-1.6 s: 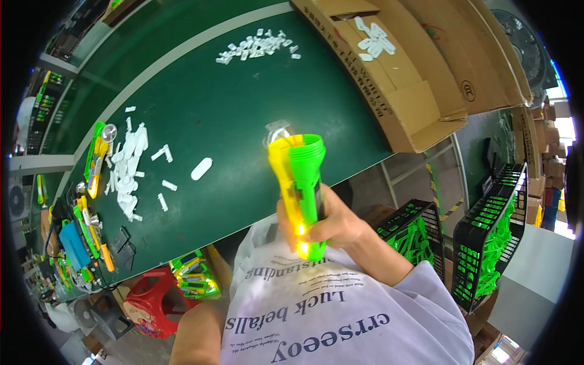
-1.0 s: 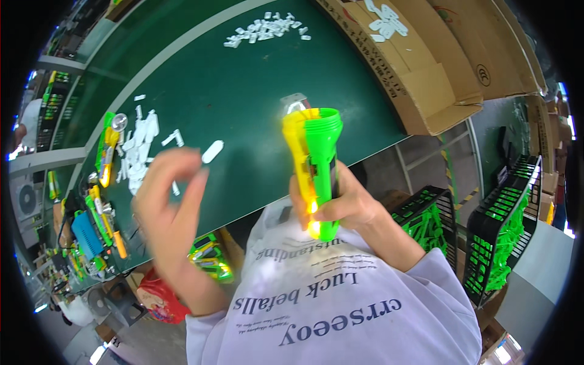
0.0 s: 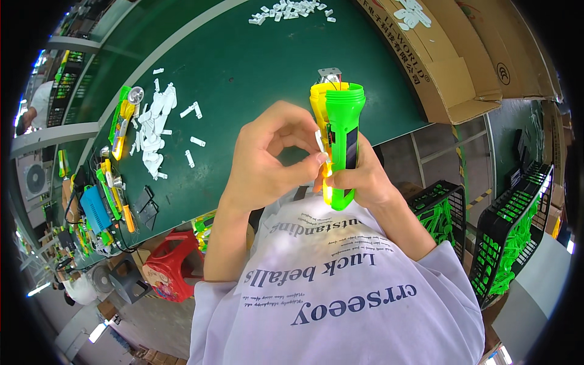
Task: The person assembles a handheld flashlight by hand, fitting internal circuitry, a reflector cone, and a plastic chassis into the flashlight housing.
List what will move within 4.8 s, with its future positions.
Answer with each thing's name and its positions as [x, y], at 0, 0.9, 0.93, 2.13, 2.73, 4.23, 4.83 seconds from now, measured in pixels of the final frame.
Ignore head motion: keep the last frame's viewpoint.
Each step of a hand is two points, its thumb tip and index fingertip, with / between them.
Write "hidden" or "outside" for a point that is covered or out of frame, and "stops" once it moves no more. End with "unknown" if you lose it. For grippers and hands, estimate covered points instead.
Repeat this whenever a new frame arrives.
green and yellow flashlight: [340, 141] [342, 139] [340, 138] [322, 129] [363, 137] [378, 134] [366, 138]
small white switch button: hidden hidden hidden hidden hidden [394, 136] [375, 125]
left hand: [318, 159]/[311, 129] [325, 145]/[320, 129] [328, 143]/[321, 129] [343, 114]/[315, 85] [328, 15]/[323, 13] [390, 140]/[384, 127] [377, 126]/[383, 112]
right hand: [327, 183]/[317, 137] [325, 173]/[324, 123] [324, 175]/[322, 124] [308, 173]/[318, 136] [383, 164]/[358, 160] [389, 177]/[364, 161] [372, 167]/[357, 167]

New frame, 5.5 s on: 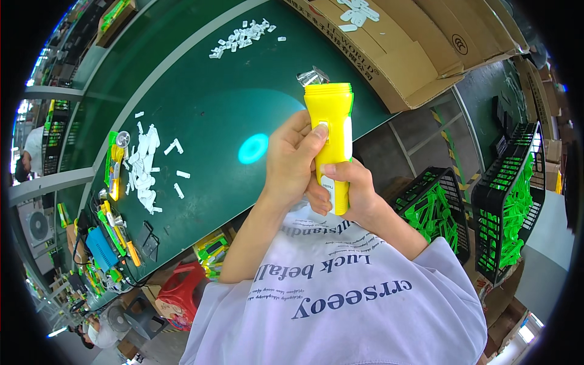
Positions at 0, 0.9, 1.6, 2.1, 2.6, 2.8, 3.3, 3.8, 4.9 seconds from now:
green and yellow flashlight: [332, 144] [287, 159] [162, 78] [134, 59] [118, 67] stops
green and yellow flashlight: outside outside outside outside outside outside [243, 22] [273, 159] [267, 147]
left hand: [323, 128]/[330, 119] [240, 134]/[224, 86] [153, 90]/[163, 94] [143, 46]/[127, 58] outside outside [221, 42]/[249, 27] [241, 153]/[246, 120] [257, 187]/[232, 153]
right hand: [325, 167]/[313, 171] [309, 188]/[312, 163] [319, 119]/[324, 124] [321, 124]/[327, 130] [312, 123]/[319, 122] [313, 124]/[321, 125] [308, 120]/[316, 117] [290, 169]/[274, 143] [285, 154]/[267, 141]

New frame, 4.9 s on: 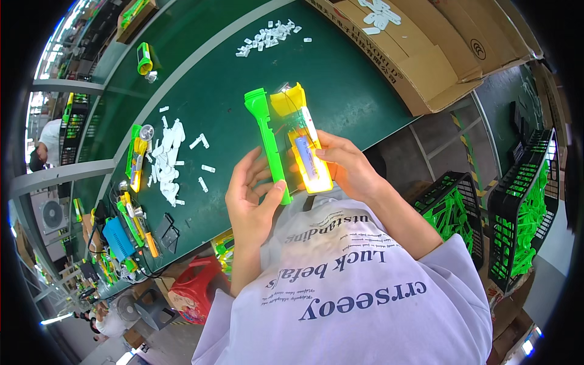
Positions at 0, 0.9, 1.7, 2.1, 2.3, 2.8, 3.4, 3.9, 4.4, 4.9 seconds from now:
left hand: [283, 183]/[260, 149] [284, 185]/[268, 146] [294, 187]/[272, 147] [293, 186]/[272, 148] [292, 186]/[272, 148] [291, 187]/[270, 149] [285, 187]/[268, 151] [284, 184]/[269, 149] [290, 188]/[273, 150] [295, 186]/[276, 148]
right hand: [312, 152]/[294, 139] [313, 151]/[300, 124] [302, 161]/[310, 127] [318, 156]/[309, 116] [322, 157]/[308, 117] [312, 160]/[321, 110] [322, 169]/[316, 114] [336, 173]/[312, 113] [333, 172]/[315, 112] [334, 162]/[313, 110]

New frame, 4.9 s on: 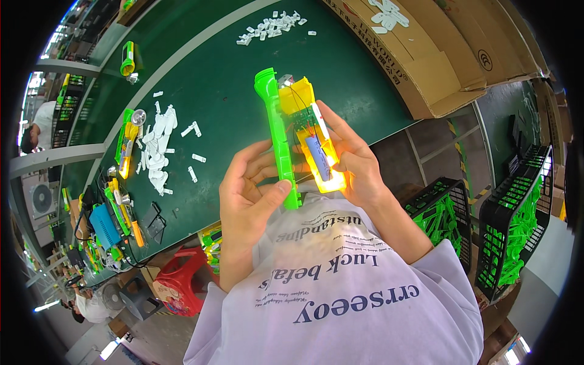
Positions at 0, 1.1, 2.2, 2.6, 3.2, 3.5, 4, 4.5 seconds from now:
green and yellow flashlight: [301, 137] [319, 144] [317, 137] [319, 138] [319, 137] [322, 135] [326, 132] [329, 131]
left hand: [289, 183]/[272, 142] [282, 186]/[275, 142] [307, 186]/[283, 139] [300, 190]/[281, 141] [307, 186]/[283, 140] [314, 185]/[286, 139] [325, 180]/[294, 135] [327, 178]/[298, 131]
right hand: [331, 161]/[314, 106] [342, 157]/[319, 117] [327, 152]/[311, 115] [333, 156]/[314, 119] [332, 152]/[316, 111] [331, 145]/[320, 109] [334, 143]/[325, 108] [337, 138]/[326, 105]

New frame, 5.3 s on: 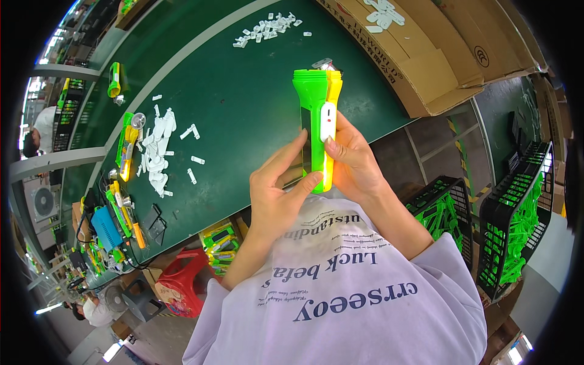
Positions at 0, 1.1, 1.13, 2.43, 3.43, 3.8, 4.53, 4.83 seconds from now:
green and yellow flashlight: [319, 130] [322, 124] [322, 125] [343, 124] [341, 132] [337, 130] [332, 134] [331, 135]
white oval plastic cover: hidden hidden hidden hidden [168, 119] [298, 138] [310, 131] [315, 134]
left hand: [319, 175]/[304, 134] [330, 184]/[306, 148] [330, 184]/[307, 149] [174, 131]/[167, 122] [173, 129]/[164, 121] [301, 152]/[286, 122] [314, 144]/[303, 121] [315, 147]/[311, 129]
right hand: [324, 138]/[310, 107] [341, 120]/[308, 116] [342, 119]/[307, 117] [324, 156]/[326, 116] [326, 173]/[319, 124] [322, 173]/[315, 125] [316, 173]/[311, 123] [316, 175]/[310, 125]

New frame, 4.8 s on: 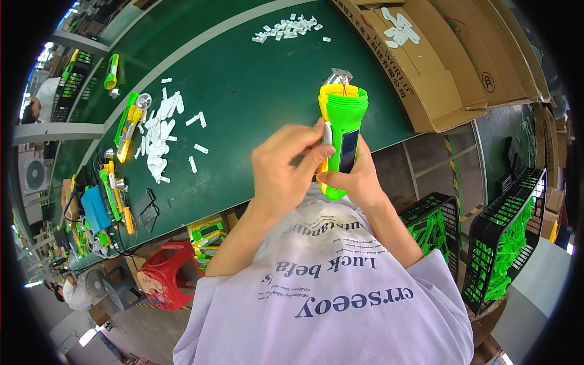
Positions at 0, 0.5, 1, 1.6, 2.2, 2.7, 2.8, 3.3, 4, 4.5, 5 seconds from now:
green and yellow flashlight: [341, 140] [341, 145] [337, 149] [333, 151] [321, 149] [316, 146] [317, 148] [320, 146] [328, 149] [320, 154] [314, 160]
white oval plastic cover: [328, 136] [330, 143] [329, 148] [322, 151] [307, 142] hidden hidden hidden hidden hidden hidden
left hand: [326, 149]/[324, 131] [332, 146]/[321, 121] [336, 148]/[336, 129] [322, 136]/[336, 137] [326, 129]/[323, 141] [324, 129]/[312, 121] [325, 134]/[312, 122] [316, 131]/[315, 119] [335, 152]/[324, 132] [333, 149]/[321, 124] [324, 154]/[316, 131]
right hand: [322, 177]/[322, 127] [328, 183]/[324, 139] [331, 194]/[315, 154] [325, 193]/[316, 157] [308, 181]/[311, 153] [302, 182]/[320, 159] [302, 182]/[321, 158] [309, 176]/[323, 152] [310, 172]/[329, 153] [306, 180]/[324, 159] [323, 170]/[334, 155]

